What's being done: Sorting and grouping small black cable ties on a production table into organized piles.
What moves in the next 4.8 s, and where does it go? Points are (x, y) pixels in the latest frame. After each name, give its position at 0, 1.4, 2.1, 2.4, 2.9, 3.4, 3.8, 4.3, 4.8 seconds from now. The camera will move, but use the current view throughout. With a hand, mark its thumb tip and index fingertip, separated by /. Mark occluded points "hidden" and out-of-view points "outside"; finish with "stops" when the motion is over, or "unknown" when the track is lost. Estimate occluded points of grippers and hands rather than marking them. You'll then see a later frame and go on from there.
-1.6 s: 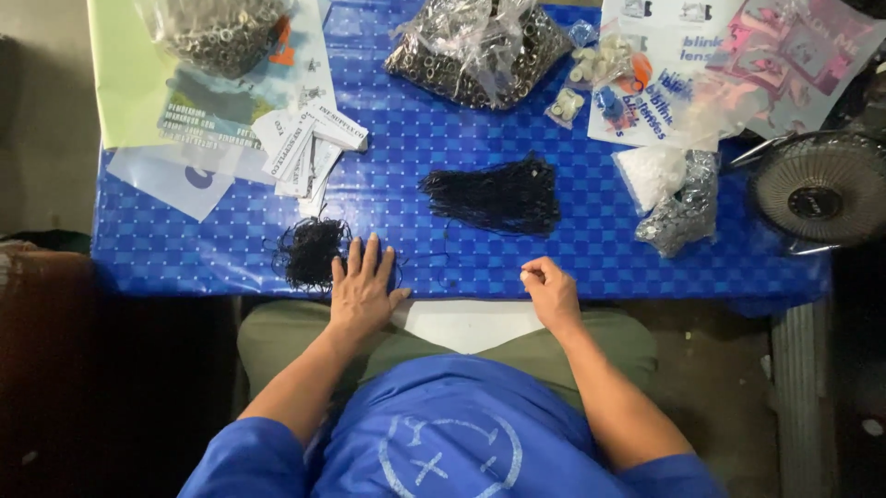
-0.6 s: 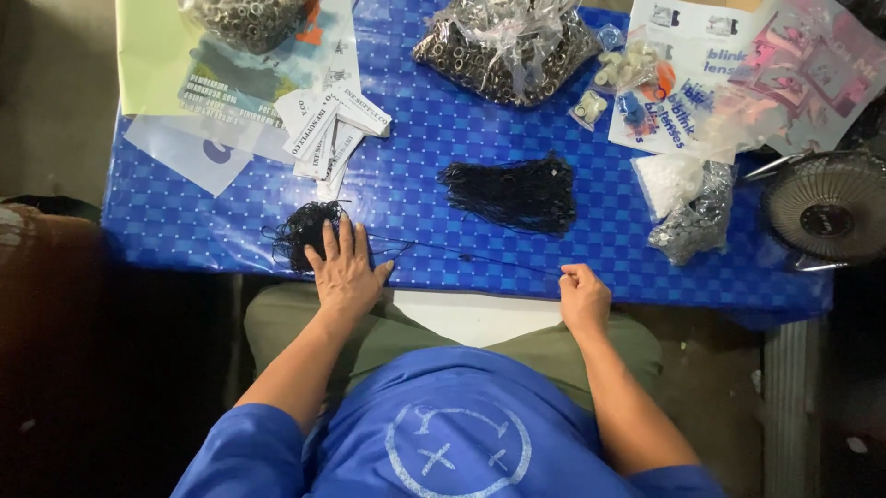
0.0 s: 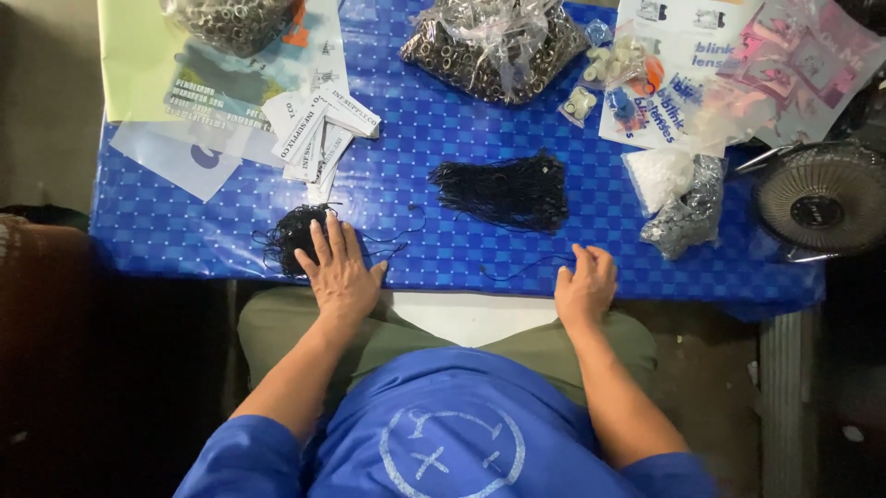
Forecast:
thin black cable tie: (526, 267) (483, 240) (490, 250) (492, 249) (495, 241) (497, 231) hidden hidden hidden
thin black cable tie: (404, 231) (404, 231) hidden hidden hidden hidden (397, 214) (422, 256) (450, 248)
left hand: (385, 267)/(345, 227) (429, 235)/(426, 231) (443, 262)/(441, 230) (452, 265)/(448, 226) (465, 282)/(447, 237) (460, 274)/(441, 225) (407, 220)/(410, 197) (438, 256)/(432, 262) (428, 262)/(430, 259)
right hand: (566, 269)/(575, 251) (536, 249)/(536, 245) (528, 277)/(538, 255) (528, 277)/(538, 256) (531, 273)/(551, 250) (533, 267)/(555, 237) (548, 262)/(570, 238) (477, 253)/(449, 244) (494, 259)/(484, 245)

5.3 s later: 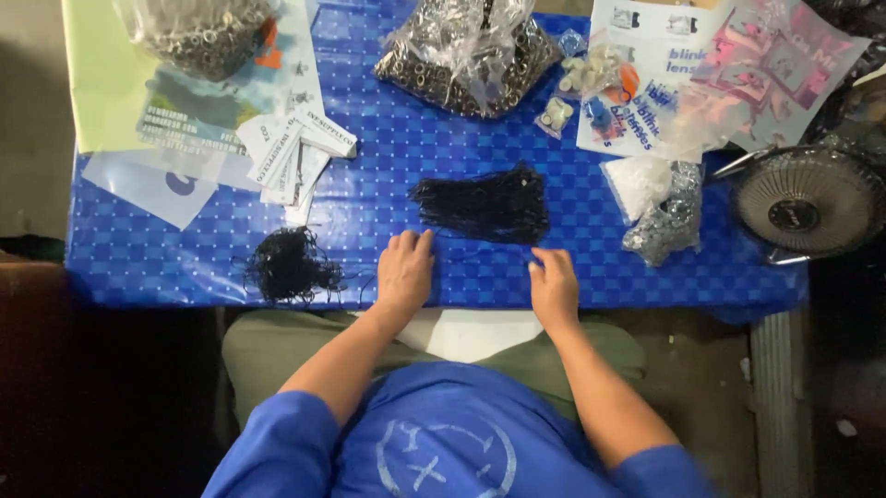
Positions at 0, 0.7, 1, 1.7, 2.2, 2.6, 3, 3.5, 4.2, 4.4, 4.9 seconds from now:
tangled bunch of black cable ties: (288, 264) (288, 264) (288, 264) (302, 239) (333, 220) (372, 262) (385, 277) (366, 243) (325, 248) (329, 250) (323, 262)
thin black cable tie: hidden hidden hidden hidden hidden hidden hidden hidden (380, 286) (395, 280) (429, 274)
left hand: (430, 261)/(428, 234) (452, 278)/(436, 236) (376, 262)/(336, 220) (317, 239)/(303, 216) (329, 209)/(331, 196) (358, 246)/(366, 237) (381, 268)/(386, 258) (383, 243)/(375, 225) (331, 256)/(319, 243) (354, 273)/(327, 243) (411, 276)/(410, 274)
right hand: (536, 265)/(534, 253) (516, 280)/(536, 252) (528, 274)/(546, 247) (521, 265)/(532, 243) (346, 280)/(349, 238) (413, 265)/(411, 245) (392, 280)/(394, 269) (392, 232)/(391, 226) (404, 284)/(408, 284) (424, 277)/(428, 279) (448, 275)/(445, 267)

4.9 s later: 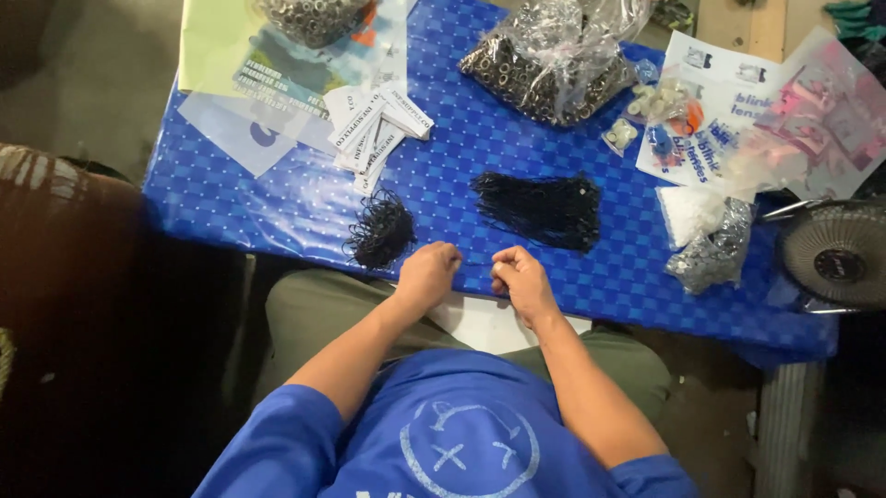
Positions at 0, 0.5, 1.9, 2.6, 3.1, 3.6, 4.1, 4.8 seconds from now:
thin black cable tie: (476, 264) (495, 268) (499, 270) (517, 268) (520, 264) (523, 251) (526, 240) hidden
left hand: (458, 264)/(456, 262) (485, 290)/(490, 252) (453, 258)/(456, 262) (481, 286)/(480, 251) (493, 291)/(481, 254) (495, 276)/(485, 243) (496, 265)/(490, 230) (396, 239)/(388, 223)
right hand: (497, 267)/(495, 260) (509, 279)/(501, 270) (541, 275)/(539, 271) (560, 286)/(564, 272) (544, 295)/(561, 268) (544, 288)/(567, 269) (550, 276)/(572, 258) (553, 278)/(576, 254)

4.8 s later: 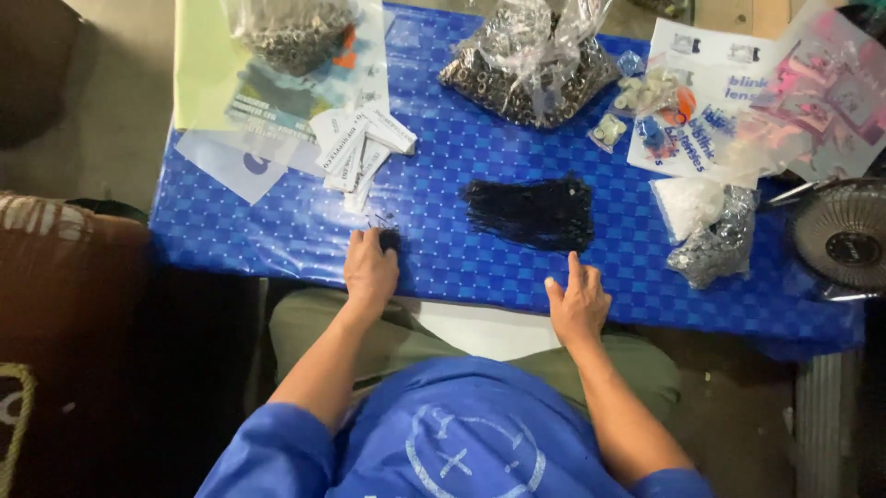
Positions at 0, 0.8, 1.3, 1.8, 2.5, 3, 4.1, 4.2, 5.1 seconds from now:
tangled bunch of black cable ties: (383, 241) (437, 249) (450, 270) (469, 276) (465, 282) (461, 281) (465, 283) (465, 283) (458, 288)
thin black cable tie: hidden hidden hidden hidden hidden (478, 269) (488, 265) (489, 265) (493, 254)
left hand: (389, 254)/(380, 239) (430, 227)/(434, 216) (453, 263)/(456, 248) (471, 276)/(476, 247) (478, 270)/(471, 255) (472, 268)/(466, 260) (469, 265)/(463, 260) (469, 264)/(465, 259) (475, 275)/(469, 263)
right hand: (550, 282)/(572, 257) (465, 256)/(464, 249) (487, 268)/(496, 242) (498, 264)/(496, 258) (503, 269)/(500, 257) (503, 270)/(501, 264) (509, 262)/(501, 268) (511, 262)/(506, 264) (549, 240)/(549, 243)

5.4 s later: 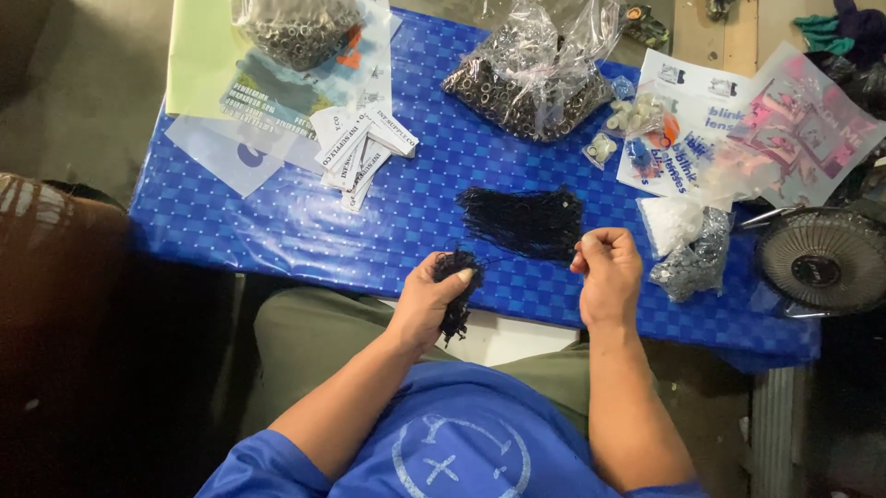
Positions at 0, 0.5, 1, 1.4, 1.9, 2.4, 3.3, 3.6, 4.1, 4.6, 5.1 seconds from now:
tangled bunch of black cable ties: (455, 290) (432, 286) (438, 286) (437, 263) (439, 275) (458, 268) (442, 239) (434, 243) (425, 243) (420, 244) (392, 235)
thin black cable tie: (526, 255) (495, 265) (503, 259) (515, 256) (526, 260) (526, 260) (526, 260) (526, 260) (526, 260) (526, 260) hidden
thin black cable tie: hidden hidden hidden hidden hidden hidden (466, 267) (472, 253) (471, 256) (481, 266) (494, 273)
left hand: (470, 276)/(465, 268) (446, 264)/(439, 263) (447, 259)/(443, 264) (454, 249)/(442, 246) (451, 255)/(445, 253) (467, 241)/(465, 242) (446, 207)/(439, 214) (440, 210)/(435, 219) (428, 211)/(419, 218) (425, 214)/(416, 221) (405, 234)/(397, 226)
right hand: (586, 238)/(588, 239) (541, 270)/(541, 270) (552, 269)/(553, 268) (568, 279)/(567, 281) (580, 287)/(578, 281) (495, 280)/(501, 259) (486, 277)/(481, 277) (505, 263)/(499, 262) (511, 271)/(505, 271) (517, 272)/(512, 272) (538, 285)/(533, 286)

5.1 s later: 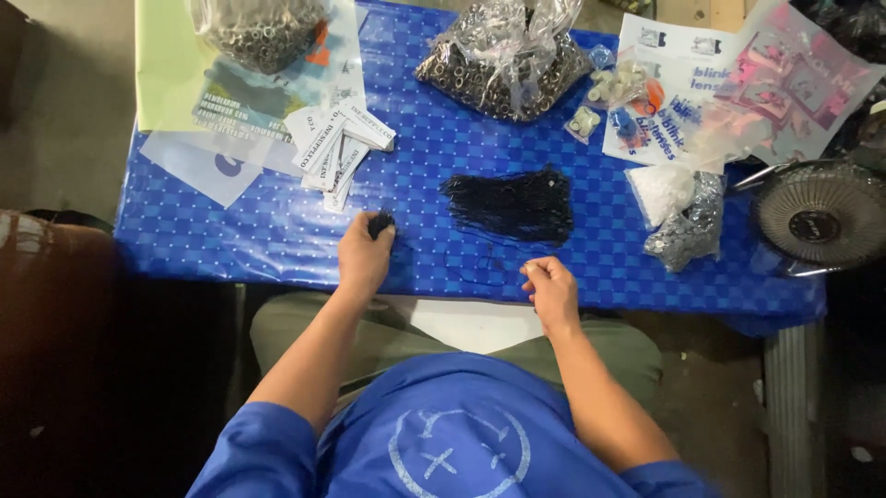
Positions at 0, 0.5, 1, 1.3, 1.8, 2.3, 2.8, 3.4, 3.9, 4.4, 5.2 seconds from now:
tangled bunch of black cable ties: (378, 230) (371, 251) stops
thin black cable tie: (485, 259) (479, 261) (481, 271) (469, 264) (498, 248) (510, 250) (508, 245) hidden hidden hidden hidden
thin black cable tie: (460, 271) (460, 271) (460, 271) (460, 271) (460, 271) (460, 271) (460, 271) (480, 271) (510, 265) (516, 239) hidden
left hand: (390, 228)/(381, 220) (450, 266)/(445, 237) (477, 280)/(479, 279) (462, 233)/(466, 235) (451, 250)/(448, 253) (464, 267)/(465, 243) (478, 278)/(470, 242) (432, 282)/(441, 262) (468, 300)/(464, 267) (481, 272)/(468, 235) (503, 284)/(496, 244)
right hand: (530, 266)/(525, 268) (505, 273)/(499, 274) (495, 274)/(487, 260) (480, 281)/(473, 278) (547, 262)/(543, 258) (554, 279)/(557, 264) (541, 275)/(552, 249) (515, 269)/(506, 268) (557, 275)/(559, 286) (552, 255)/(563, 258) (537, 270)/(543, 251)

